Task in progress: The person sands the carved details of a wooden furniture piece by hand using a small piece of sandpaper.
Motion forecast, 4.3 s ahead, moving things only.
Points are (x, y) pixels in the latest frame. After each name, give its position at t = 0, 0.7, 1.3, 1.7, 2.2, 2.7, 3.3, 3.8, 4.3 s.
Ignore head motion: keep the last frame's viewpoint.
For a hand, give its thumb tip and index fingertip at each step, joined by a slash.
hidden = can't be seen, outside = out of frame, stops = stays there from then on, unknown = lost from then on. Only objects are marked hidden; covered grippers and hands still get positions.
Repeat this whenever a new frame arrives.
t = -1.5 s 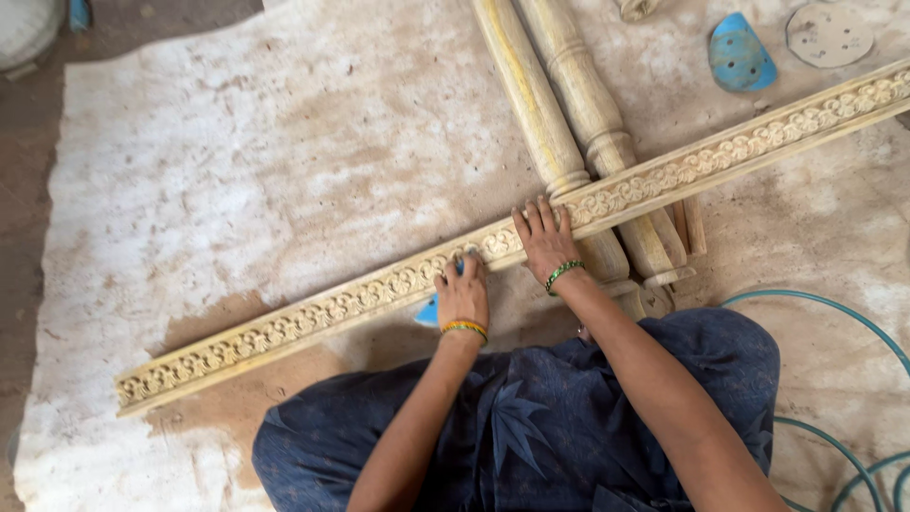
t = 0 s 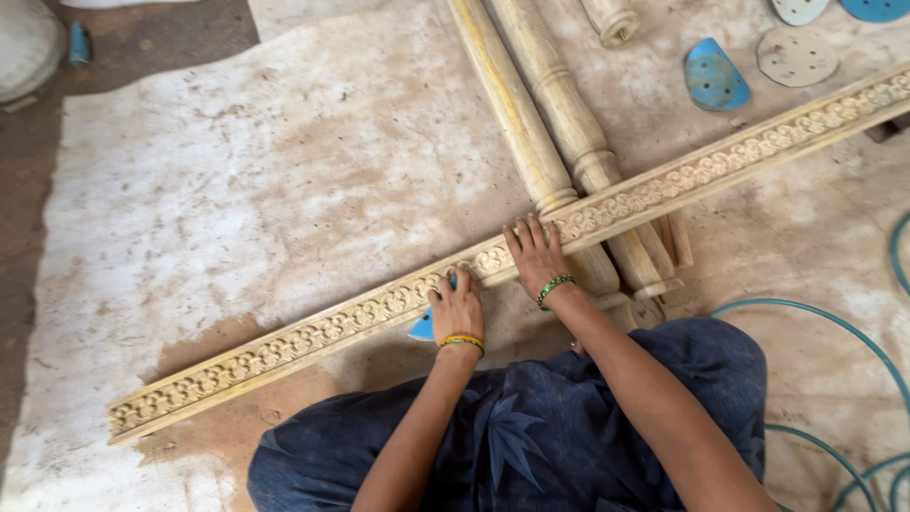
small blue sandpaper piece: (431, 316) (432, 320) (427, 344) (425, 342) (418, 319) (425, 347) (420, 326) (423, 344) (421, 336)

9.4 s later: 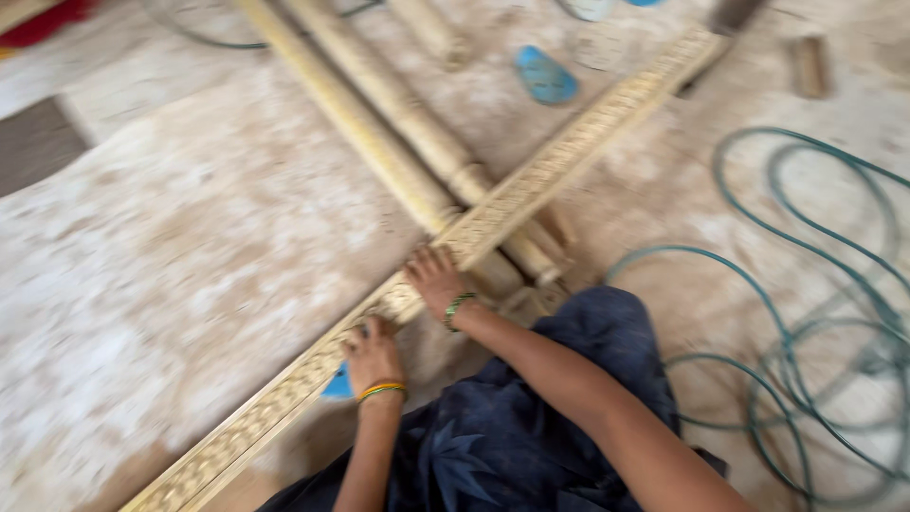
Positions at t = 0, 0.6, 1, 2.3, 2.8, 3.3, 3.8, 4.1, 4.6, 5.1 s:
small blue sandpaper piece: (344, 377) (343, 374) (337, 373) (347, 383) (349, 368) (352, 355) (351, 374) (348, 378) (356, 378) (350, 359)
left hand: (386, 345)/(376, 324) (384, 343)/(381, 323) (378, 344)/(379, 328) (390, 348)/(387, 326) (392, 332)/(388, 325) (374, 334)/(371, 305) (380, 351)/(383, 314) (377, 357)/(373, 317) (396, 338)/(387, 318) (391, 325)/(385, 316)
right hand: (425, 287)/(406, 262) (439, 301)/(408, 263) (432, 300)/(402, 262) (428, 284)/(412, 265) (440, 297)/(413, 264) (443, 289)/(414, 255) (439, 305)/(407, 260) (436, 309)/(405, 269) (426, 292)/(401, 264) (437, 302)/(407, 273)

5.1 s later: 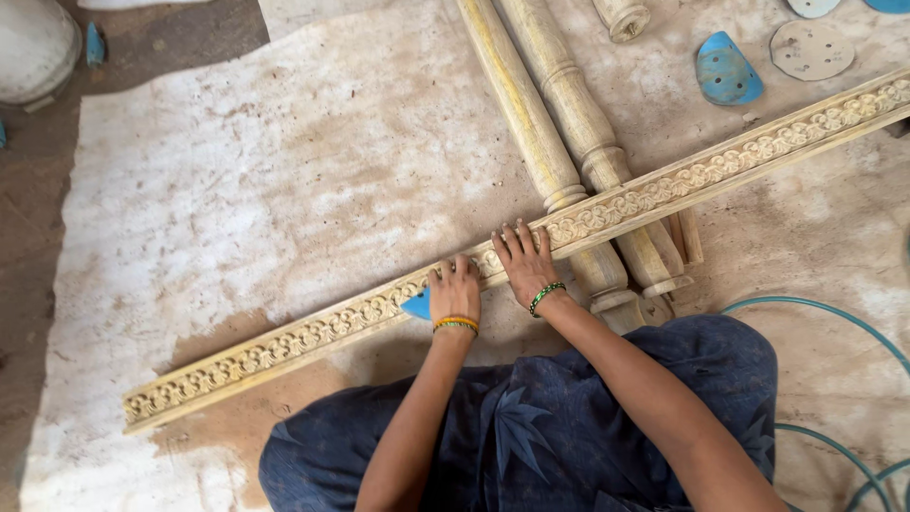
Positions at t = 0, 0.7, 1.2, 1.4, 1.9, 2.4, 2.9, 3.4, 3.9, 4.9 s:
small blue sandpaper piece: (424, 300) (427, 310) (423, 302) (426, 324) (462, 359) (467, 317) (488, 268) stops
left hand: (470, 280)/(467, 271) (474, 286)/(471, 267) (469, 281)/(467, 267) (470, 298)/(470, 282) (445, 307)/(462, 304) (465, 305)/(463, 296) (434, 287)/(414, 271) (446, 301)/(414, 266) (436, 300)/(416, 265) (434, 306)/(419, 268)
right hand: (521, 272)/(499, 235) (516, 264)/(497, 230) (515, 259)/(495, 226) (514, 267)/(491, 230) (458, 356)/(436, 327) (461, 348)/(450, 310) (479, 287)/(457, 264) (470, 289)/(455, 271) (462, 278)/(452, 263) (473, 280)/(450, 264)

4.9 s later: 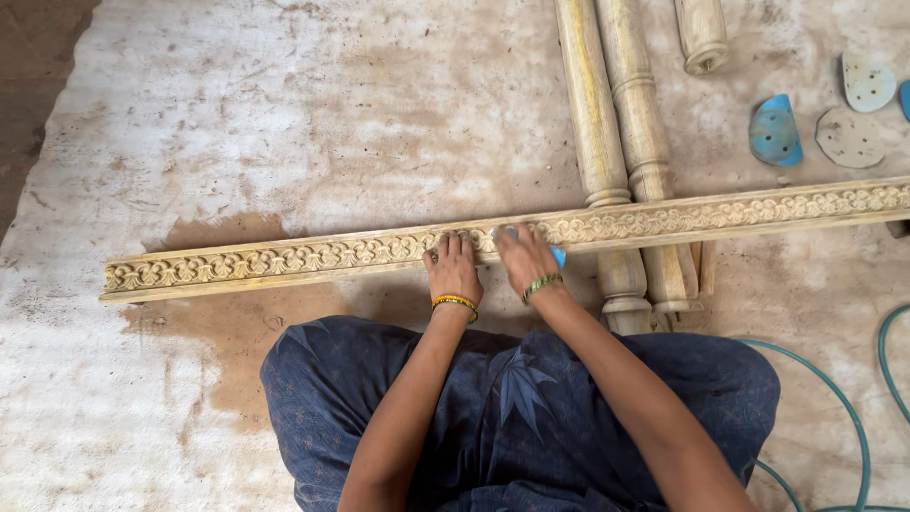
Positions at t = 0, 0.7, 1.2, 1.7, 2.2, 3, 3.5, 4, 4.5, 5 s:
small blue sandpaper piece: (539, 247) (545, 246) (547, 255) (547, 262) (541, 254) (534, 243) (533, 262) (534, 265) (536, 261) (535, 256)
left hand: (466, 273)/(463, 233) (470, 267)/(469, 233) (482, 282)/(475, 243) (485, 280)/(476, 239) (483, 284)/(474, 243) (472, 270)/(463, 230) (468, 274)/(460, 234) (463, 279)/(461, 243) (464, 276)/(461, 242) (471, 280)/(462, 247)
right hand: (515, 257)/(496, 237) (508, 247)/(505, 235) (515, 274)/(515, 261) (519, 281)/(514, 253) (512, 269)/(510, 256) (506, 256)/(499, 239) (506, 270)/(495, 247) (506, 273)/(490, 251) (510, 270)/(497, 254) (507, 264)/(499, 244)

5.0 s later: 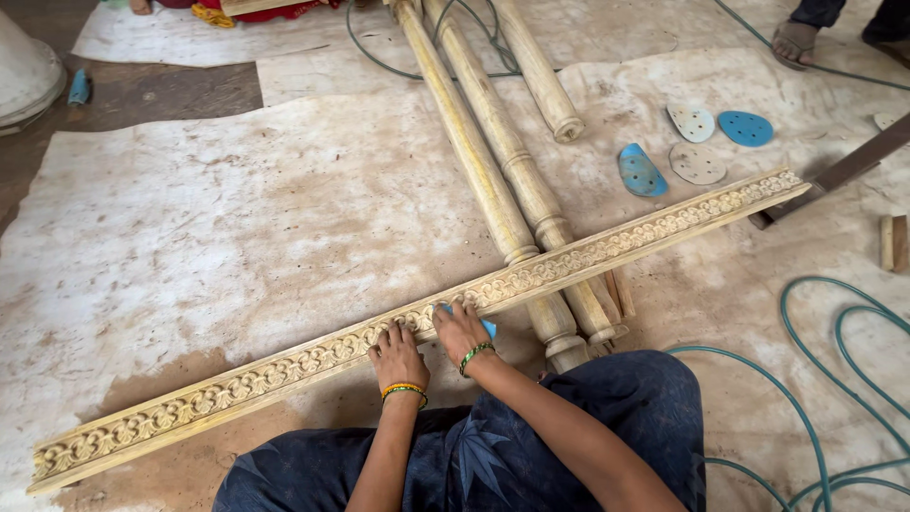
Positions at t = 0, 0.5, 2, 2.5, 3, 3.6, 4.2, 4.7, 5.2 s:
small blue sandpaper piece: (473, 321) (459, 340) (471, 322) (458, 314) (420, 326) (466, 313) (506, 301) (425, 323) (478, 314)
left hand: (419, 358)/(404, 329) (407, 359)/(398, 329) (337, 393)/(318, 332) (344, 386)/(323, 334) (335, 365)/(321, 332) (337, 365)/(326, 339) (334, 374)/(322, 337) (355, 390)/(336, 336) (342, 372)/(331, 340)
right hand: (449, 335)/(439, 319) (439, 353)/(420, 335) (459, 339)/(431, 331) (439, 331)/(422, 323) (406, 340)/(386, 340) (449, 322)/(433, 327) (490, 312)/(474, 311) (405, 344)/(390, 343) (458, 328)/(441, 327)

